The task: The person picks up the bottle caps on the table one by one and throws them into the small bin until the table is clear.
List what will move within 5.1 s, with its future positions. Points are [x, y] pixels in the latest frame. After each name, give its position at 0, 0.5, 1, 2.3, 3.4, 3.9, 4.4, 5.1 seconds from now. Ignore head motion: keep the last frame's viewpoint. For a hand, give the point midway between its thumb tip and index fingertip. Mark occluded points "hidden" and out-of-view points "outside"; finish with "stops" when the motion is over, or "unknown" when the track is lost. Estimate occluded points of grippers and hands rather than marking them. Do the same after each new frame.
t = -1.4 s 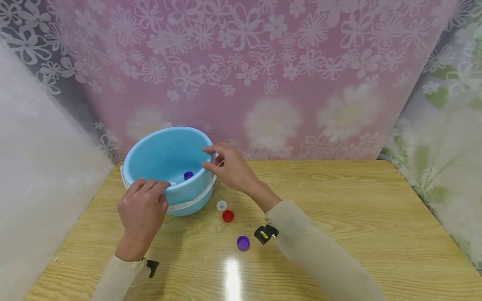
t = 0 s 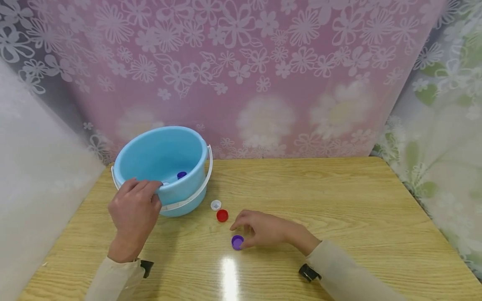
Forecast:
purple bottle cap: [238, 242] [238, 242] [239, 243] [233, 183] [209, 148] [198, 149] [196, 150] [194, 150]
right hand: [240, 239] [241, 245] [241, 245] [237, 185] [213, 149] [203, 149] [200, 151] [200, 150]

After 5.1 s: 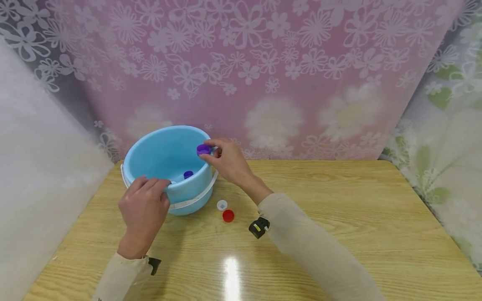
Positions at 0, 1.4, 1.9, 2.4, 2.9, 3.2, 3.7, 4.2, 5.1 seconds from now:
red bottle cap: [228, 216] [228, 216] [228, 216] [228, 216] [230, 215] [230, 215] [230, 215] [232, 211] [229, 151]
right hand: [208, 150] [225, 159] [232, 198] [231, 215] [231, 217] [232, 217] [233, 218] [233, 213] [231, 152]

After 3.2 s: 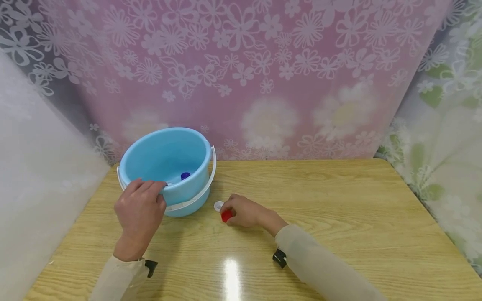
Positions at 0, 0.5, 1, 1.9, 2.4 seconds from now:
red bottle cap: [227, 215] [227, 216] [228, 211] [223, 151] [209, 145]
right hand: [229, 218] [229, 218] [230, 213] [226, 153] [212, 147]

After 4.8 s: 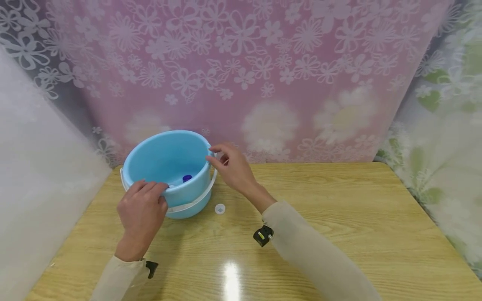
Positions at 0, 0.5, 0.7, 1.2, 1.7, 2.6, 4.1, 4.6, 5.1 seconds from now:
white bottle cap: [220, 209] [220, 209] [220, 209] [220, 208] [221, 207] [224, 207] [212, 145] [204, 151] [201, 150]
right hand: [214, 155] [231, 181] [228, 197] [224, 206] [224, 208] [227, 205] [215, 146] [207, 152] [206, 151]

